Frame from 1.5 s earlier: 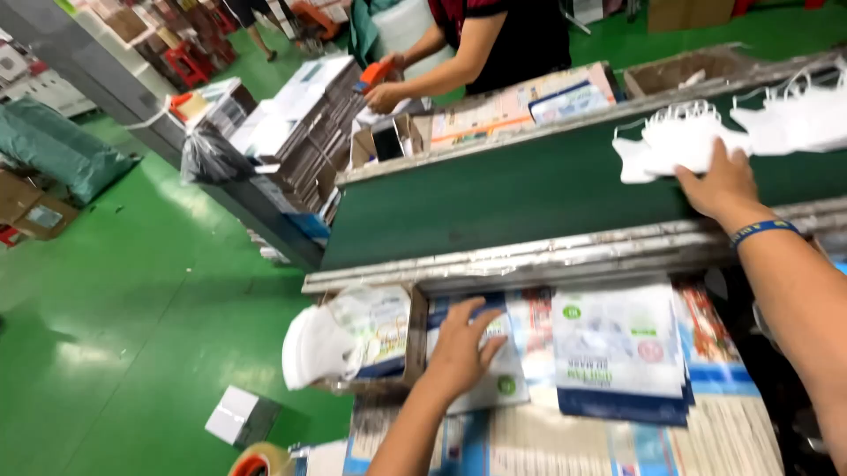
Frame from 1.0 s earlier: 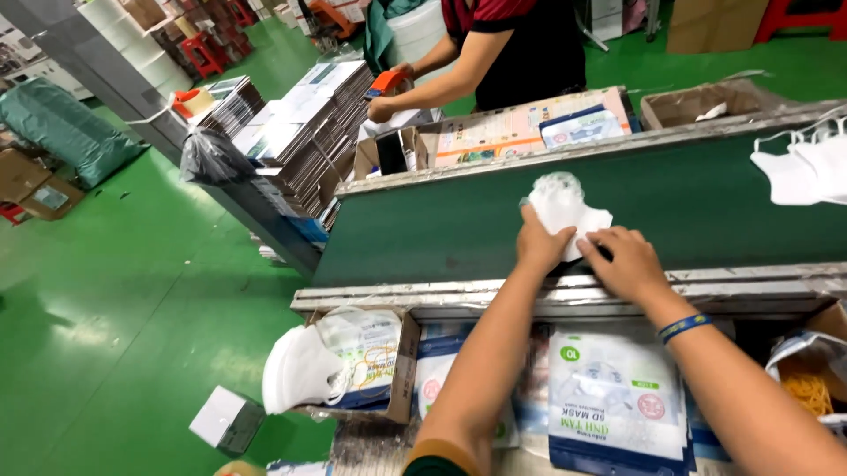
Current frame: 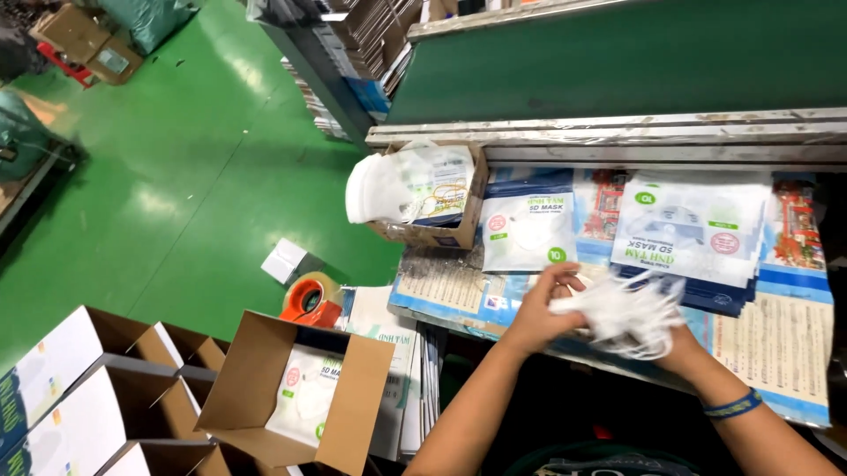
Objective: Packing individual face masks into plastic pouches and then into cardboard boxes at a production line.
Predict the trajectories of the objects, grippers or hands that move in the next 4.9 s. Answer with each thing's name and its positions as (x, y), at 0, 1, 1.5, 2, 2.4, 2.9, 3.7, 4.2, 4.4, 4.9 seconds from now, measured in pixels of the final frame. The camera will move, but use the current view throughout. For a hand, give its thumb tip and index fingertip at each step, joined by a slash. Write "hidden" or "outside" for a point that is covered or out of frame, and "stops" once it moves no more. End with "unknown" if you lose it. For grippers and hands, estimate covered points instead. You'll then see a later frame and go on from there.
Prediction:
bunch of white face masks: (625, 312) (651, 388) (663, 364) (612, 306) (602, 294) hidden hidden hidden hidden hidden
bunch of white face masks: (785, 30) (785, 30) (785, 30) (785, 30) (785, 30) (785, 30) (785, 30) (785, 30) (785, 30) (707, 36)
white and navy mask pouch: (688, 238) (676, 250) (681, 257) (729, 296) (671, 254) (646, 352) (642, 404) (524, 218) (526, 209) (526, 209)
left hand: (592, 318)/(582, 274) (648, 374)/(654, 355) (628, 346)/(645, 330) (605, 292)/(616, 273) (613, 299)/(623, 281) (649, 338)/(668, 339) (624, 389)/(613, 382) (553, 230)/(538, 196) (540, 225)/(523, 194) (624, 106)/(589, 102)
right hand: (614, 328)/(613, 305) (685, 276)/(694, 276) (673, 274)/(652, 262) (656, 287)/(653, 266) (628, 316)/(631, 272) (632, 399)/(627, 348) (669, 388)/(656, 376) (572, 189)/(597, 166) (641, 146)/(662, 108) (717, 87)/(745, 76)

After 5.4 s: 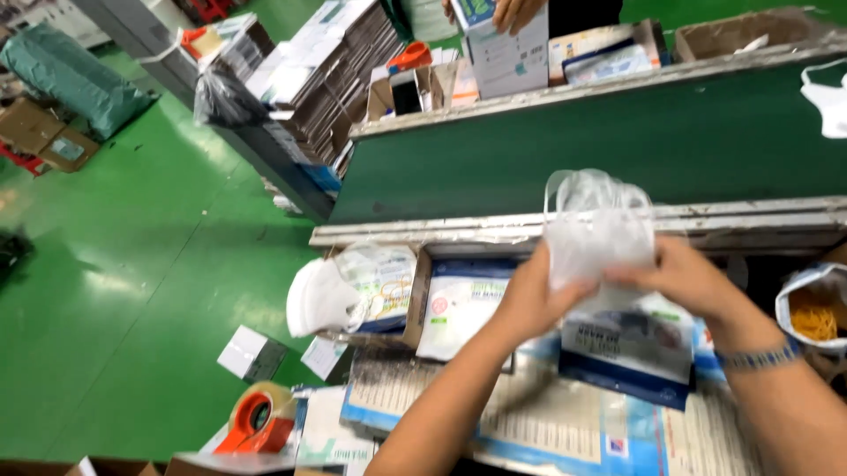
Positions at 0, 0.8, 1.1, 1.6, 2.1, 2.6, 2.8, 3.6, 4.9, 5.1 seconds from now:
bunch of white face masks: (598, 238) (592, 449) outside outside outside (574, 472) outside hidden hidden hidden
white and navy mask pouch: (627, 344) (627, 344) (627, 344) (629, 339) (637, 345) (716, 435) (676, 419) outside (487, 331) (474, 315)
left hand: (594, 287)/(573, 234) (561, 447)/(534, 370) (512, 474)/(516, 429) (616, 463)/(622, 442) (630, 472)/(633, 440) (579, 408)/(587, 391) (584, 402)/(585, 397) (607, 425)/(638, 414) (517, 298)/(497, 257) (513, 317)/(496, 281)
right hand: (617, 279)/(607, 253) (605, 445)/(588, 414) (622, 441)/(608, 410) (636, 404)/(635, 389) (607, 377)/(587, 362) (627, 405)/(617, 372) (597, 421)/(595, 379) outside (526, 272)/(531, 290) (523, 295)/(537, 256)

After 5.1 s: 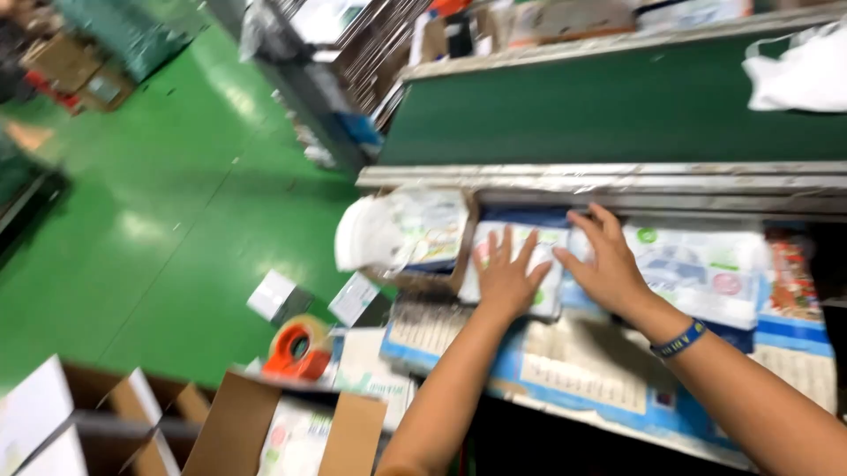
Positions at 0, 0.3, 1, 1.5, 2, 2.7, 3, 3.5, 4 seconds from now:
bunch of white face masks: (801, 73) (831, 64) (622, 134) (625, 364) (616, 400) (495, 307) (655, 439) (661, 432) (657, 427)
white and navy mask pouch: (691, 280) (691, 280) (691, 280) (691, 280) (691, 280) (675, 289) stops
left hand: (551, 269)/(537, 233) (556, 255)/(543, 215) (614, 149)/(573, 114) (608, 401)/(599, 340) (597, 375)/(597, 351) (502, 308)/(487, 303) (646, 416)/(657, 364) (661, 416)/(650, 376) (655, 405)/(649, 375)
right hand: (566, 245)/(584, 208) (789, 99)/outside (644, 140)/(663, 114) (615, 392)/(619, 345) (612, 400)/(622, 364) (677, 341)/(669, 324) (663, 344)/(668, 336) (666, 323)/(667, 315) (656, 316)/(654, 295)

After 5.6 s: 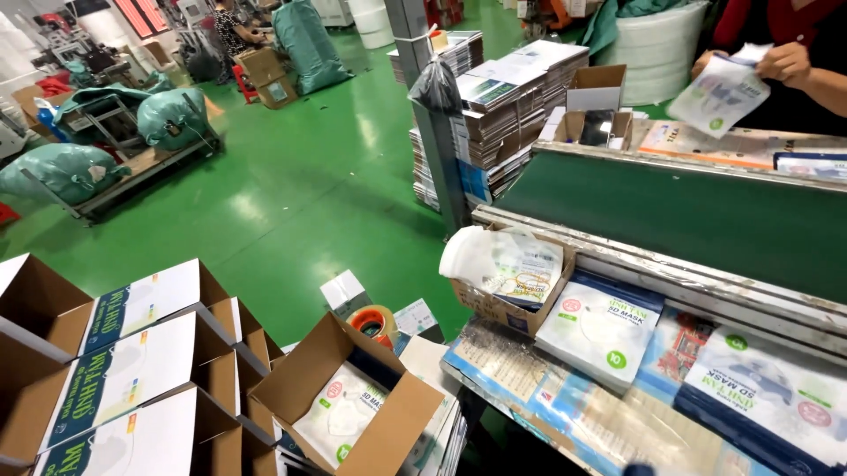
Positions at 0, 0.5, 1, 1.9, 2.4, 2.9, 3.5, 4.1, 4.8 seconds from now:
bunch of white face masks: hidden hidden hidden outside (795, 209) (761, 405) outside (700, 463) outside
white and navy mask pouch: hidden hidden outside (614, 316) stops

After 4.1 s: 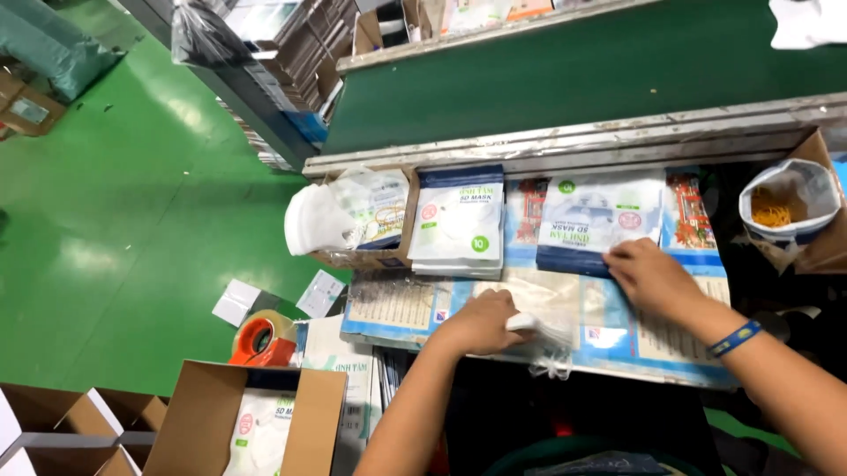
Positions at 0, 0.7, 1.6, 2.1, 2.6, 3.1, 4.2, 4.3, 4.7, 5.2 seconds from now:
bunch of white face masks: (543, 336) (597, 369) (532, 298) hidden hidden hidden hidden hidden hidden hidden
white and navy mask pouch: (600, 223) (601, 230) (604, 269) (585, 350) (604, 424) (562, 403) (487, 267) (498, 297) (455, 341) (169, 401)
stack of filled mask pouches: (458, 222) (458, 222) (458, 222) (458, 222) (458, 222) (458, 222) (487, 258) (497, 283) (456, 332) (174, 391)
left hand: (544, 355)/(535, 333) (600, 358)/(598, 329) (546, 287)/(545, 283) (573, 352)/(591, 335) (580, 418)/(577, 400) (532, 370)/(522, 364) (463, 296)/(388, 239) (472, 322)/(408, 247) (434, 374)/(421, 306) (143, 464)/(101, 418)
right hand: (609, 279)/(602, 262) (586, 271)/(578, 248) (554, 317)/(550, 278) (575, 365)/(561, 329) (617, 403)/(610, 391) (586, 356)/(583, 348) (505, 289)/(499, 255) (515, 318)/(506, 271) (477, 364)/(478, 307) (449, 347)/(416, 333)

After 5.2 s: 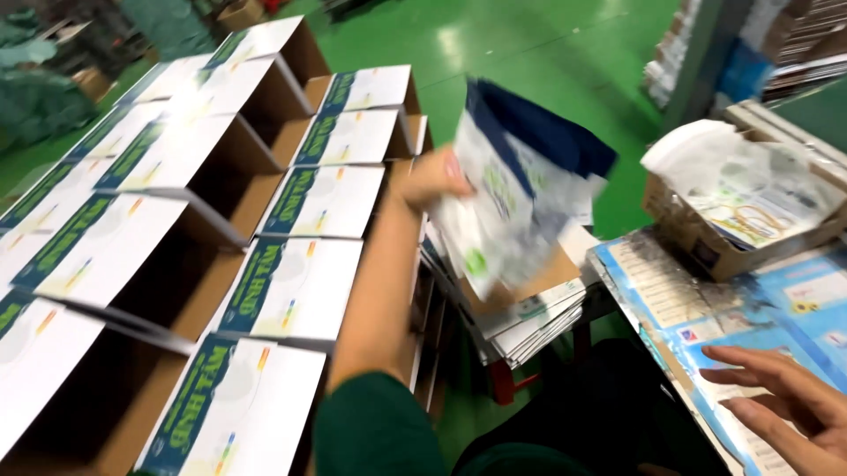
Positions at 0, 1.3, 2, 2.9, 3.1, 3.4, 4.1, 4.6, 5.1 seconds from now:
white and navy mask pouch: (519, 185) (454, 249) hidden hidden hidden hidden hidden hidden hidden
stack of filled mask pouches: (521, 182) (452, 248) hidden hidden hidden hidden hidden hidden hidden
small white cardboard box: (519, 275) (473, 264) (469, 231) (465, 235) (460, 232) (463, 237) (459, 246) stops
orange tape dispenser: (533, 212) (533, 212) (533, 212) (520, 207) (533, 210) (601, 171) (567, 234) (565, 236) (553, 233)
left hand: (477, 199)/(485, 151) (495, 265)/(493, 229) (480, 299)/(487, 260) (434, 246)/(432, 227) (430, 241)/(432, 224) (445, 227)/(451, 211) (461, 203)/(472, 214) (423, 213)/(431, 222) (458, 244)/(450, 237)
right hand: (735, 404)/(715, 357) (505, 255)/(496, 224) (504, 224)/(501, 225) (511, 191)/(510, 191) (521, 217)/(526, 204) (560, 150)/(560, 162) (521, 207)/(564, 220) (503, 216)/(558, 222) (470, 212)/(530, 222)

